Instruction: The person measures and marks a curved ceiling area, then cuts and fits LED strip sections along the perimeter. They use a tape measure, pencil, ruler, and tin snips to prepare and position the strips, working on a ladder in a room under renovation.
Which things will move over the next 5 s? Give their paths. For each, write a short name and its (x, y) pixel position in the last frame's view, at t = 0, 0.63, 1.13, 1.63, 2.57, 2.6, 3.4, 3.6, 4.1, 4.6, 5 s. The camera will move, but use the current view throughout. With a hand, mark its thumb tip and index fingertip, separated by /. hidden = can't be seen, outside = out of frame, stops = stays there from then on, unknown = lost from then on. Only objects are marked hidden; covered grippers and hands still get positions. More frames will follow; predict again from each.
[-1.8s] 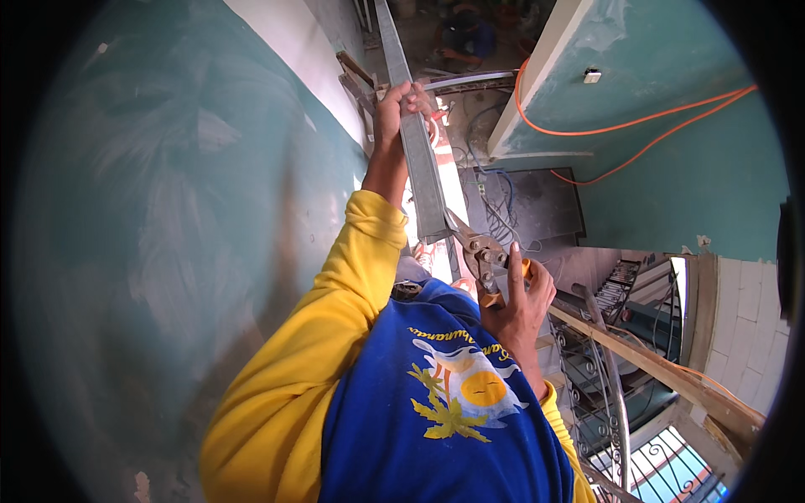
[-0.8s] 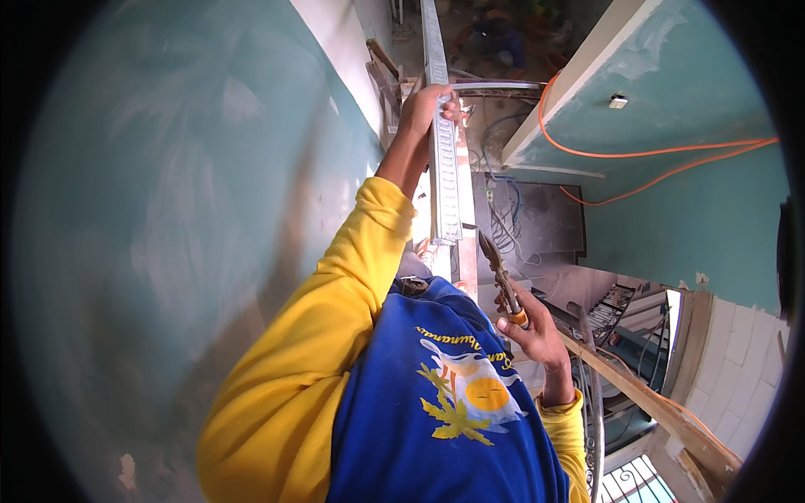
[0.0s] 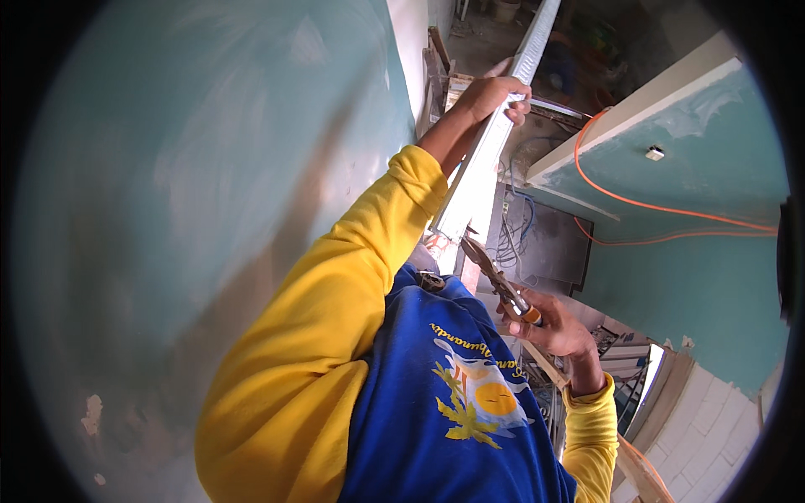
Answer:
long silver metal channel: (501, 119) (504, 114) (507, 115) (509, 115) (512, 119) (513, 117) (498, 92) (509, 94) (520, 94) stops
orange-handled tin snips: (503, 285) (498, 277) (499, 278) (496, 279) (495, 277) (495, 275) (507, 268) (502, 260) stops
left hand: (526, 90)/(531, 64) (529, 93)/(532, 60) (532, 99)/(533, 64) (533, 101)/(531, 64) (539, 105)/(533, 66) (538, 104)/(532, 64) (527, 59)/(524, 36) (535, 66)/(538, 46) (546, 74)/(550, 52) (544, 75)/(548, 56) (546, 80)/(548, 60)
right hand: (509, 329)/(505, 311) (509, 321)/(507, 301) (511, 322)/(503, 296) (506, 323)/(500, 299) (501, 313)/(506, 298) (501, 311)/(507, 297) (508, 308)/(513, 295) (504, 303)/(503, 275) (502, 298)/(502, 269) stops

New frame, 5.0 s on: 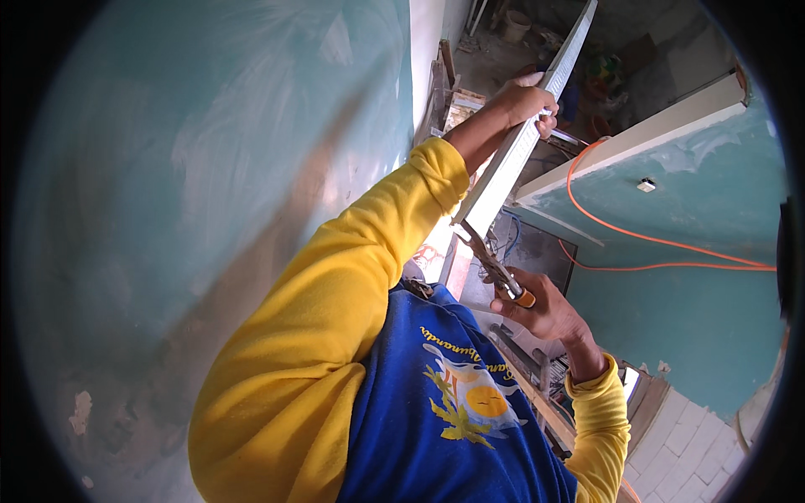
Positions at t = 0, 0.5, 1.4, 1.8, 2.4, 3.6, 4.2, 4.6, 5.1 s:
long silver metal channel: (532, 121) (521, 122) (512, 109) (520, 117) (522, 119) (532, 135) (535, 150) (534, 158) (529, 160)
orange-handled tin snips: (498, 270) (501, 274) (530, 298) (530, 316) (521, 301) (534, 303) (534, 301) (532, 294) (529, 315)
left hand: (556, 109)/(561, 90) (545, 95)/(545, 76) (531, 84)/(510, 53) (536, 91)/(517, 57) (536, 94)/(533, 69) (536, 89)/(512, 57) (540, 116)/(516, 78) (542, 139)/(527, 100) (535, 120)/(509, 82)
right hand: (495, 307)/(494, 281) (496, 300)/(507, 289) (508, 324)/(511, 298) (500, 344)/(504, 329) (498, 353)/(516, 304) (510, 336)/(545, 309) (520, 328)/(549, 302) (527, 298)/(550, 270) (507, 348)/(541, 318)

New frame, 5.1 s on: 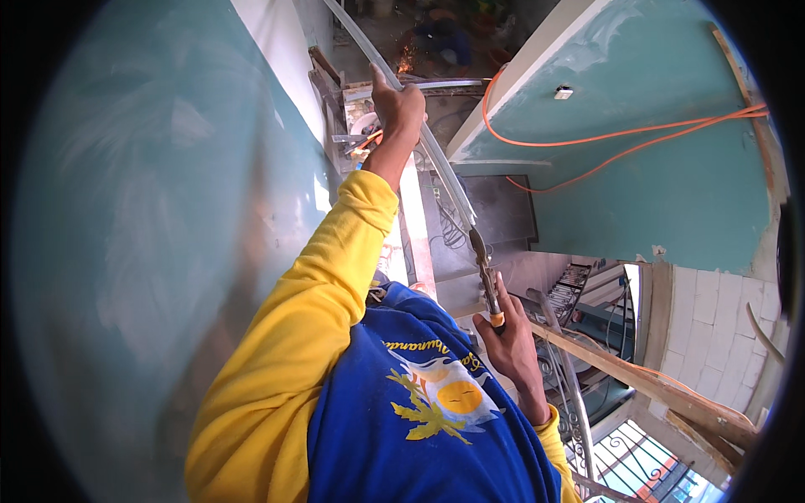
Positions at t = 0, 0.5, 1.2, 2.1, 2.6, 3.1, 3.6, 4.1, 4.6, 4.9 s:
long silver metal channel: (423, 130) (424, 131) (419, 141) (434, 118) (427, 107) (414, 124) (420, 116) (411, 114) (413, 108) (429, 108)
orange-handled tin snips: (487, 279) (485, 277) (489, 256) (542, 282) (508, 240) (502, 245) (486, 217) (565, 271) (495, 240) (439, 264)
left hand: (410, 90)/(370, 65) (416, 96)/(379, 68) (418, 120)/(379, 94) (428, 96)/(404, 80) (417, 85)/(414, 89) (412, 101)/(405, 93) (416, 94)/(412, 97) (418, 98)/(409, 94) (429, 89)/(416, 81) (440, 98)/(429, 91)
right hand: (479, 320)/(501, 276) (488, 311)/(498, 268) (489, 266)/(491, 235) (518, 271)/(534, 258) (499, 253)/(514, 234) (496, 259)/(510, 243) (485, 248)/(493, 230) (511, 273)/(515, 260) (485, 270)/(484, 259) (459, 294)/(460, 272)

